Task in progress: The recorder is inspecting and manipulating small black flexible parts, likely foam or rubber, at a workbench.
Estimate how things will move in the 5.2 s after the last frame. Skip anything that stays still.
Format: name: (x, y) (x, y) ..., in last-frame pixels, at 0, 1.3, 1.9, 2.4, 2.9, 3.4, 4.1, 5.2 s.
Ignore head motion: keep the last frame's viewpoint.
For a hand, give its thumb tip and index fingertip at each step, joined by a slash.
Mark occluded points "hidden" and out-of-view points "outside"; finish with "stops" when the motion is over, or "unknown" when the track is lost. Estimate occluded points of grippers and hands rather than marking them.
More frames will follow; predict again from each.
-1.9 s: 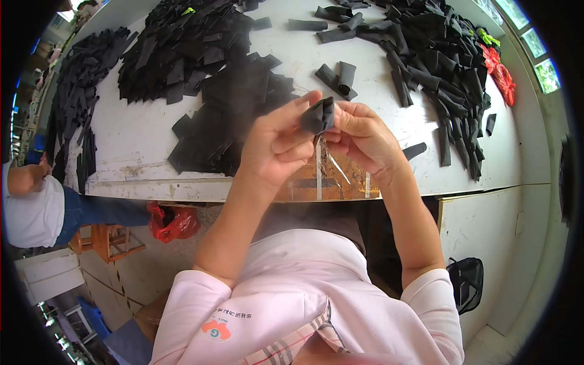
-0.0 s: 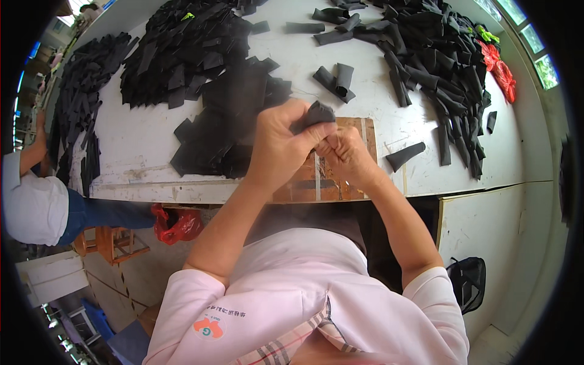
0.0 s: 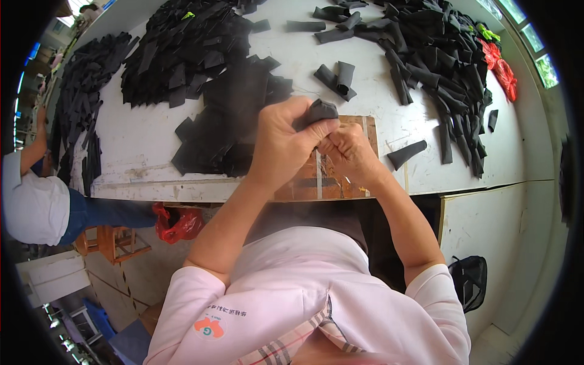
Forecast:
black fabric sleeve: (319, 112) (308, 129) (416, 80) stops
black fabric sleeve: hidden hidden hidden (278, 142) (300, 162) (314, 169) (305, 173) (315, 207)
left hand: (334, 129)/(329, 124) (297, 110)/(303, 108) (275, 70)/(265, 69) (249, 161)/(246, 144) (259, 176)/(258, 168) (289, 169)/(296, 172) (299, 177)/(299, 173) (300, 214)/(314, 186)
right hand: (315, 145)/(316, 146) (308, 147)/(325, 148) (379, 118)/(356, 135) (288, 154)/(279, 167) (309, 176)/(311, 170) (319, 184)/(321, 176) (306, 183)/(312, 170) (325, 183)/(323, 187)

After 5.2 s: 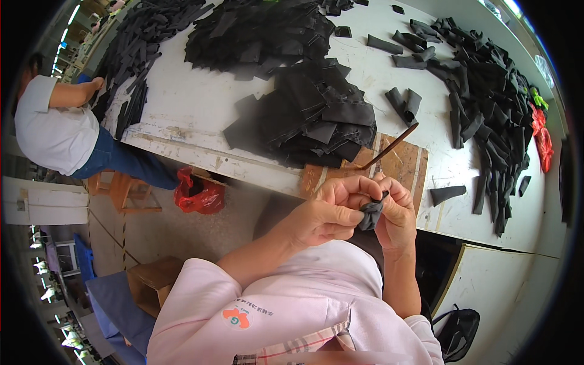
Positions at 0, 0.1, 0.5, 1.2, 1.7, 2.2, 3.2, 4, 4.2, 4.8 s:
black fabric sleeve: (370, 213) (378, 196) (395, 166) (387, 133) (383, 130) (398, 132) (382, 131) hidden hidden hidden
left hand: (358, 215)/(374, 193) (372, 211)/(385, 177) (392, 168)/(393, 153) (380, 130)/(388, 116) (374, 139)/(379, 126) (416, 148)/(410, 148) (363, 96)/(373, 98) (379, 121)/(365, 106) (356, 113)/(354, 115) (313, 162)/(330, 157)
right hand: (385, 192)/(380, 196) (394, 186)/(387, 189) (408, 158)/(406, 164) (390, 121)/(386, 140) (376, 152)/(395, 156) (384, 156)/(381, 159) (377, 162)/(388, 163) (490, 91)/(453, 84) (437, 150)/(408, 160) (334, 172)/(335, 167)

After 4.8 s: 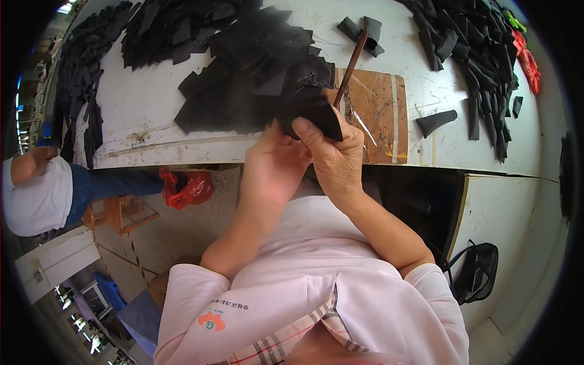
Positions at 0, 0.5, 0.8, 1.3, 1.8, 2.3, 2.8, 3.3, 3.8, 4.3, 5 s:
black fabric sleeve: (312, 119) (317, 146) (315, 163) (307, 173) (307, 183) (307, 187) (282, 126) (330, 117) (330, 127) (348, 143) (355, 83)
left hand: (270, 123)/(287, 113) (294, 111)/(300, 92) (304, 157)/(310, 150) (295, 167)/(305, 161) (289, 182)/(303, 176) (288, 184)/(300, 181) (291, 147)/(288, 144) (328, 135)/(321, 131) (317, 133)/(316, 118) (329, 147)/(343, 124) (328, 66)/(346, 32)
right hand: (292, 129)/(292, 123) (309, 160)/(313, 141) (312, 173)/(318, 153) (316, 180)/(322, 163) (319, 192)/(323, 174) (321, 195)/(322, 178) (315, 152)/(337, 121) (348, 123)/(344, 120) (342, 123)/(338, 128) (361, 122)/(362, 130) (373, 42)/(369, 73)

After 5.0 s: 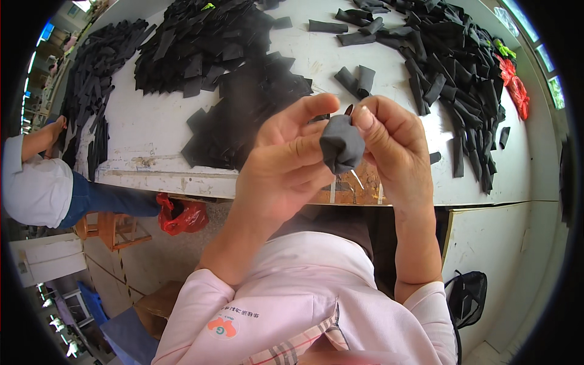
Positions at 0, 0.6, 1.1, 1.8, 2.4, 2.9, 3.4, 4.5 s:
black fabric sleeve: (341, 144) (329, 113) (336, 125) (317, 110) (349, 121) (321, 125) hidden hidden
left hand: (319, 135)/(337, 101) (308, 108)/(310, 104) (320, 125)/(312, 100) (307, 121)/(312, 104) (366, 136)/(364, 129) (295, 104)/(312, 100) (253, 97)/(234, 100) (287, 171)/(293, 169)
right hand: (359, 108)/(355, 132) (336, 110)/(341, 132) (338, 120)/(334, 140) (326, 155)/(348, 137) (333, 147)/(336, 146) (325, 158)/(345, 153) (434, 65)/(391, 71) (317, 183)/(330, 184)

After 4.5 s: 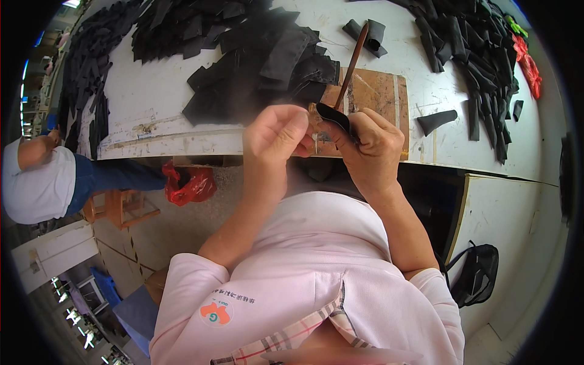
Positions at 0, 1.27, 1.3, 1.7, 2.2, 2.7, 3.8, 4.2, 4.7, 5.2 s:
black fabric sleeve: (335, 120) (332, 100) (334, 100) (361, 142) (346, 97) (349, 59) (332, 53) (362, 66) (325, 37) hidden
left hand: (297, 112)/(303, 112) (331, 125)/(331, 116) (330, 124)/(331, 114) (343, 158)/(355, 132) (341, 94)/(334, 89) (321, 46)/(350, 36) (324, 62)/(325, 51) (370, 79)/(369, 71) (277, 8)/(298, 1) (273, 62)/(268, 61)
right hand: (330, 129)/(345, 129) (351, 124)/(348, 126) (352, 125)/(347, 129) (376, 131)/(361, 122) (361, 81)/(365, 98) (358, 53)/(357, 71) (338, 86)/(364, 85) (341, 99)/(347, 104) (337, 85)/(350, 87) (406, 50)/(382, 71)

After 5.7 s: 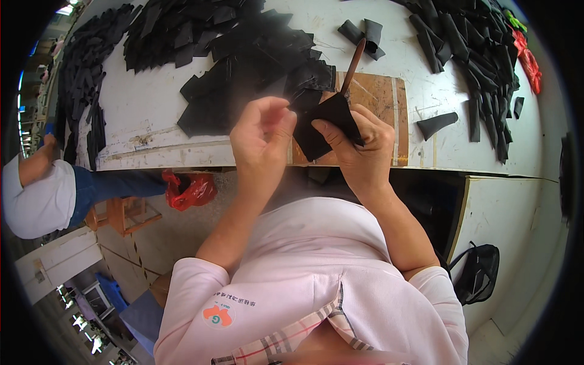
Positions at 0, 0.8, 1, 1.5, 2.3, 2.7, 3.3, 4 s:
black fabric sleeve: (326, 125) (320, 138) (321, 127) (317, 133) (338, 132) (351, 85) (340, 69) (348, 66)
left hand: (300, 118)/(294, 112) (319, 133)/(317, 132) (311, 130)/(310, 126) (298, 131)/(296, 109) (337, 147)/(326, 104) (326, 65)/(317, 48) (319, 65)/(325, 58) (369, 74)/(366, 63)
right hand: (315, 130)/(328, 129) (320, 141)/(329, 129) (320, 132)/(324, 123) (323, 127)/(323, 124) (356, 128)/(358, 133) (368, 65)/(373, 74) (353, 57)/(355, 85) (343, 90)/(355, 97)

